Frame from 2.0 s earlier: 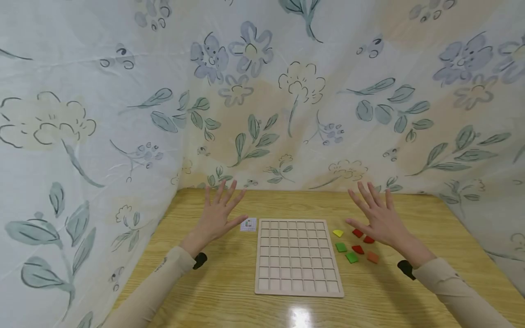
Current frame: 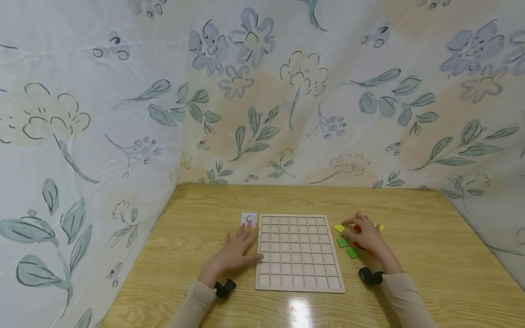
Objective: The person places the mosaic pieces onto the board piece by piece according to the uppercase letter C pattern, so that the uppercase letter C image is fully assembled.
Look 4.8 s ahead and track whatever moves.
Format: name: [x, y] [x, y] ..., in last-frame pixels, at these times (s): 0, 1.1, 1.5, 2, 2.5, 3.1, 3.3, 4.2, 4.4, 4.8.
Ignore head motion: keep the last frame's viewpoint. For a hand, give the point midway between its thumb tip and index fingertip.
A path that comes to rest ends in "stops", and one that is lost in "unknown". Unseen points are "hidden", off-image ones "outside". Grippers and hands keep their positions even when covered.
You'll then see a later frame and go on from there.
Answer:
yellow quarter-circle tile: [340, 228] [340, 228] [337, 227] [336, 225] [328, 222] [312, 221] [306, 221] [289, 225] [287, 226] [285, 227]
right hand: [345, 230] [342, 229] [342, 228] [341, 226] [333, 223] [317, 222] [312, 223] [294, 225] [292, 226] [290, 228]

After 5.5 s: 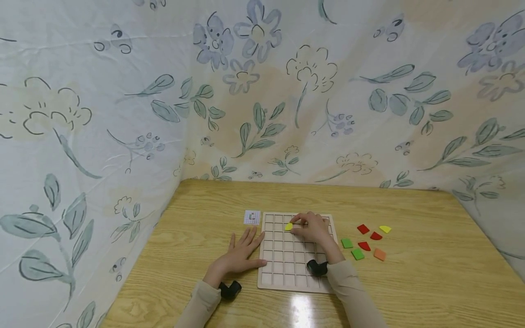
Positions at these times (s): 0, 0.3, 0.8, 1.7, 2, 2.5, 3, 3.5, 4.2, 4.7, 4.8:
right hand: [293, 227] [293, 228] [295, 228] [303, 227] [312, 227] [327, 227] [344, 225] [358, 226] [365, 229] stops

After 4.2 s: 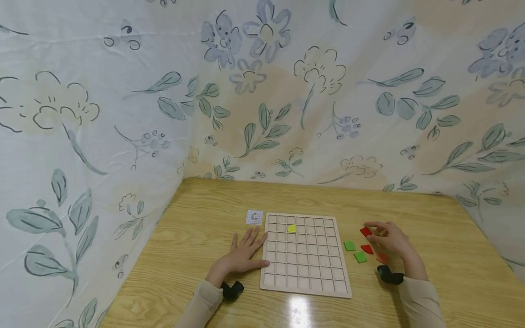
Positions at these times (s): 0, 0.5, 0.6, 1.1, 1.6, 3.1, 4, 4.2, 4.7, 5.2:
red square tile: [366, 232] [364, 232] [363, 232] [362, 231] [359, 228] [320, 225] [302, 227] stops
right hand: [368, 232] [368, 234] [367, 234] [367, 233] [364, 230] [324, 227] [305, 229] stops

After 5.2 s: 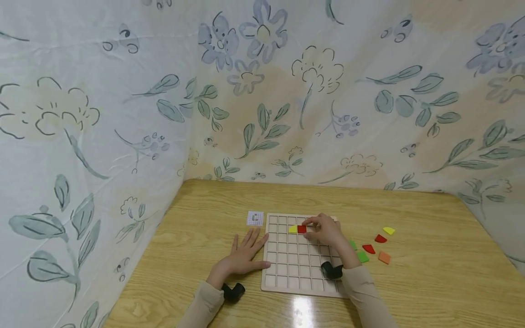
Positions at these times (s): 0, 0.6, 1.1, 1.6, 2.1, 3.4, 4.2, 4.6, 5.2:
yellow quarter-circle tile: [390, 231] [390, 231] [390, 231] [390, 231] [390, 231] [390, 231] [389, 229] [385, 225] [371, 219]
right hand: [306, 231] [314, 228] [326, 226] [342, 227] [362, 228] [391, 229] [391, 231] [387, 227] [373, 222]

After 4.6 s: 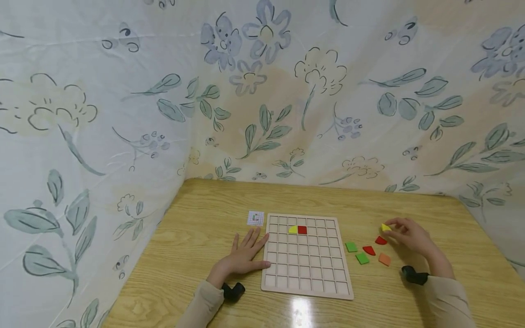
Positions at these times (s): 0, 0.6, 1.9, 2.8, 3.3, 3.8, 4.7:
yellow quarter-circle tile: [386, 228] [372, 222] [332, 224] [315, 228] [311, 230] stops
right hand: [388, 230] [374, 224] [333, 227] [315, 230] [312, 232] [315, 231] [321, 230]

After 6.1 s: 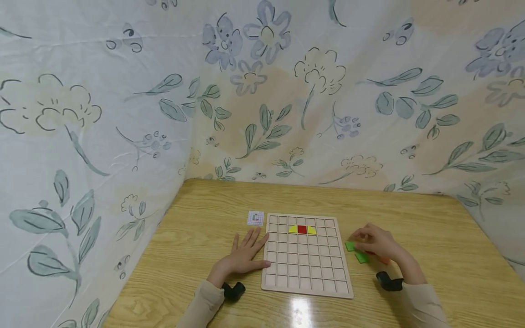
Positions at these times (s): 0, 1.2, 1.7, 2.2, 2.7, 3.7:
green square tile: [350, 246] [350, 241] [349, 240] [347, 238] [336, 235] [306, 233]
right hand: [355, 243] [355, 242] [356, 240] [353, 240] [341, 236] [311, 235]

